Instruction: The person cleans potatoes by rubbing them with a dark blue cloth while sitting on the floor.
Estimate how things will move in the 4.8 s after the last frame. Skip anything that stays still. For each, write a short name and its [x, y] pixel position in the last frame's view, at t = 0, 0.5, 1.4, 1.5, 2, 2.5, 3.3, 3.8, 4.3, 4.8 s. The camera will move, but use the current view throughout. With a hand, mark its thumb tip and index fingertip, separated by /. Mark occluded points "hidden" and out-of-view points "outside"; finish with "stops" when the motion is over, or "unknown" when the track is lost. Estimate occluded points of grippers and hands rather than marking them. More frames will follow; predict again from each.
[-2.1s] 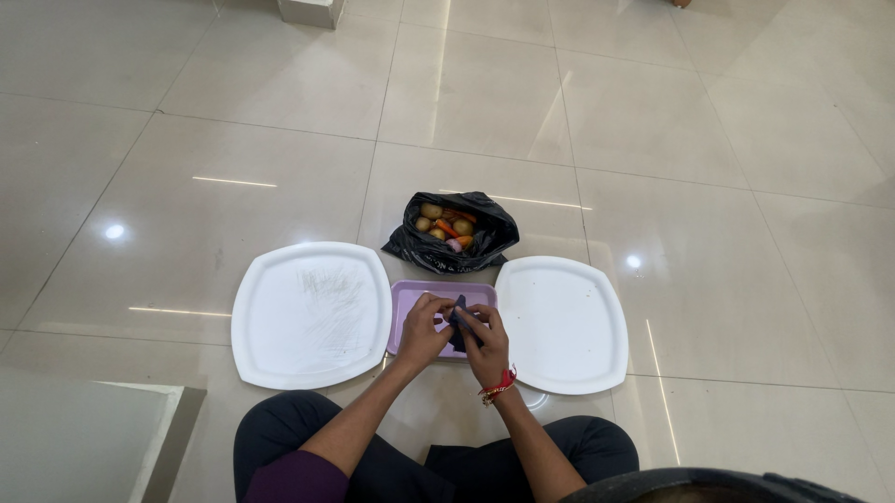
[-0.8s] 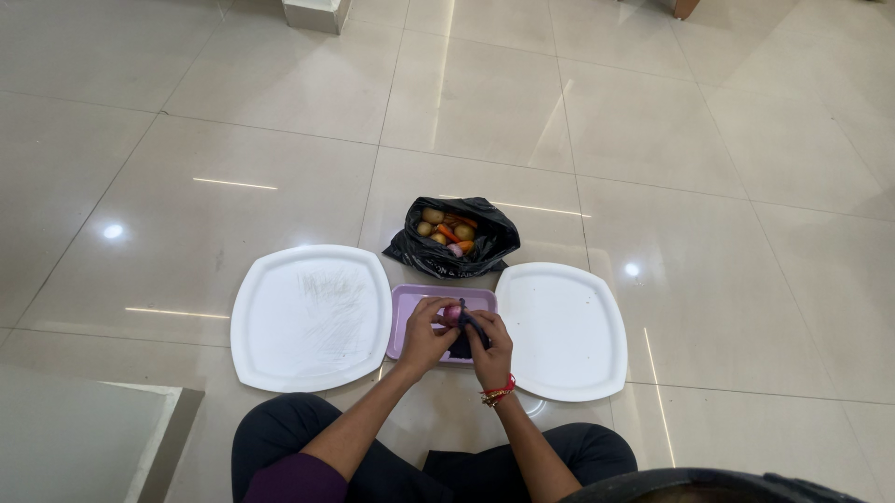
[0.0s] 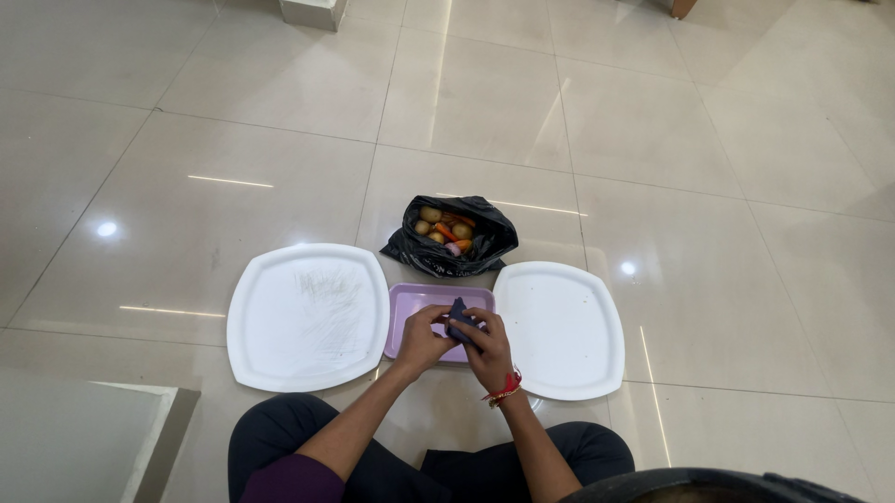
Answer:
dark blue cloth: [460, 321] [464, 328] [468, 336] [470, 339] [470, 339] [471, 332] [465, 333] [466, 321] [469, 332] [468, 328]
left hand: [462, 336]/[458, 309] [464, 341]/[457, 309] [463, 339]/[463, 311] [462, 341]/[465, 312] [460, 337]/[450, 296] [466, 335]/[462, 306] [455, 314]/[456, 303] [465, 332]/[461, 303] [464, 333]/[464, 308] [461, 319]/[458, 309]
right hand: [468, 339]/[456, 321] [472, 327]/[465, 315] [473, 319]/[466, 312] [478, 315]/[466, 314] [476, 316]/[466, 314] [480, 314]/[466, 312] [471, 319]/[465, 312] [472, 327]/[467, 308] [476, 322]/[471, 311] [474, 320]/[470, 308]

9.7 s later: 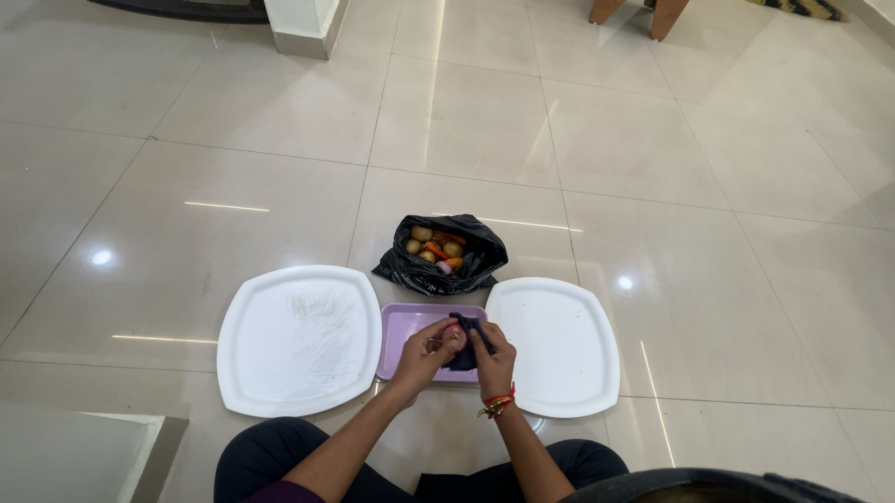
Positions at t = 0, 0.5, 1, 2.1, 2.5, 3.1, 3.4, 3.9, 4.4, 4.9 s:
dark blue cloth: [467, 345] [458, 349] [452, 351] [469, 355] [459, 357] [425, 333] [454, 325] [500, 315] [509, 300] [511, 303]
red onion: [454, 337] [444, 336] [438, 331] [457, 347] [443, 339] [315, 310] [303, 303] [266, 314] stops
yellow-brown potato: [427, 257] [427, 257] [427, 257] [427, 257] [427, 257] [427, 257] [427, 257] [427, 257] [451, 258] [475, 260]
left hand: [458, 343]/[456, 321] [453, 338]/[447, 327] [442, 328]/[444, 325] [460, 343]/[458, 336] [448, 332]/[458, 338] [319, 311]/[316, 309] [303, 303]/[293, 295] [429, 259]/[421, 258] [441, 263]/[431, 257] [464, 280]/[456, 267]
right hand: [470, 333]/[468, 325] [463, 339]/[459, 334] [460, 343]/[457, 335] [471, 339]/[468, 332] [464, 340]/[461, 334] [436, 313]/[434, 308] [468, 307]/[461, 298] [509, 309]/[507, 298] [518, 294]/[516, 285] [523, 297]/[521, 290]

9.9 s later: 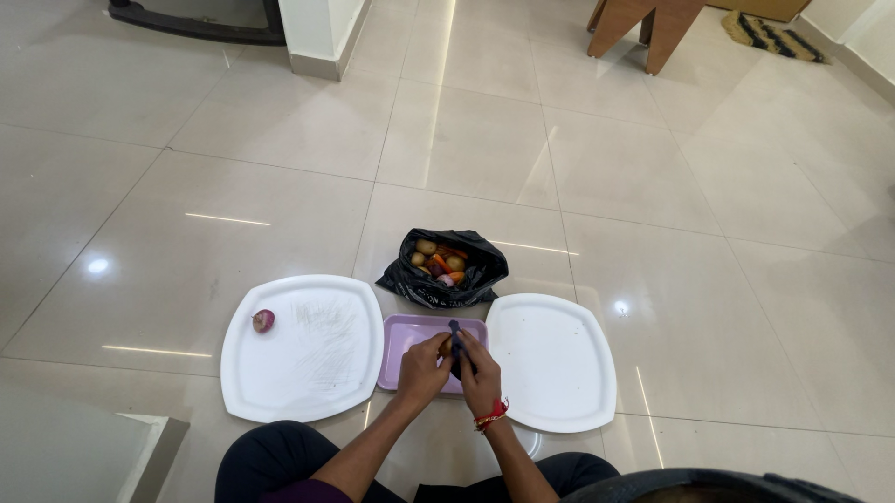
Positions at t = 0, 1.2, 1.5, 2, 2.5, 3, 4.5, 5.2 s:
left hand: [449, 357]/[451, 336] [457, 353]/[453, 329] [453, 351]/[450, 328] [454, 353]/[451, 328] [455, 355]/[449, 333] [455, 355]/[449, 335] [443, 330]/[449, 338] [433, 320]/[445, 331]

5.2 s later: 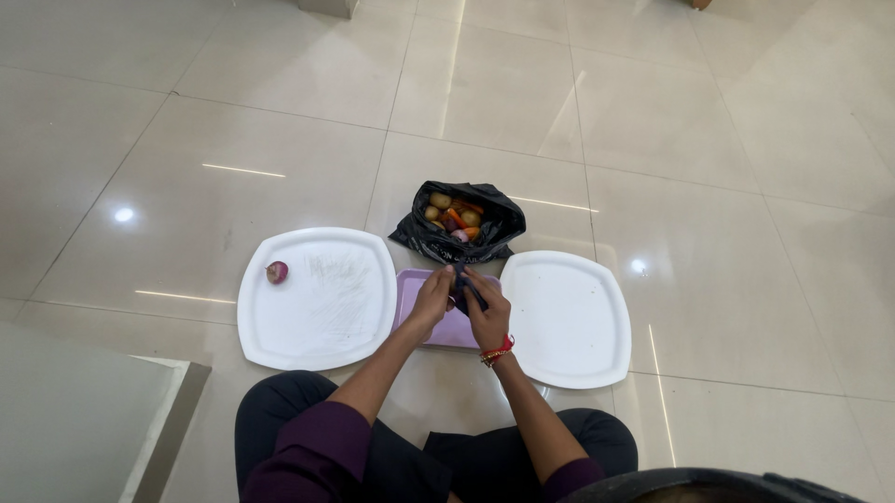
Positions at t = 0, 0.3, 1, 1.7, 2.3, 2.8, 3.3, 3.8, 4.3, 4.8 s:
dark blue cloth: [463, 289] [473, 283] [476, 283] [475, 280] [475, 284] [482, 292] [474, 289] [463, 274] [478, 276] [479, 274]
right hand: [470, 290]/[467, 274] [475, 282]/[471, 267] [477, 278]/[473, 263] [477, 279]/[473, 263] [479, 282]/[477, 269] [482, 284]/[480, 275] [481, 282]/[480, 269] [472, 277]/[468, 261] [482, 269]/[479, 255] [481, 268]/[480, 257]

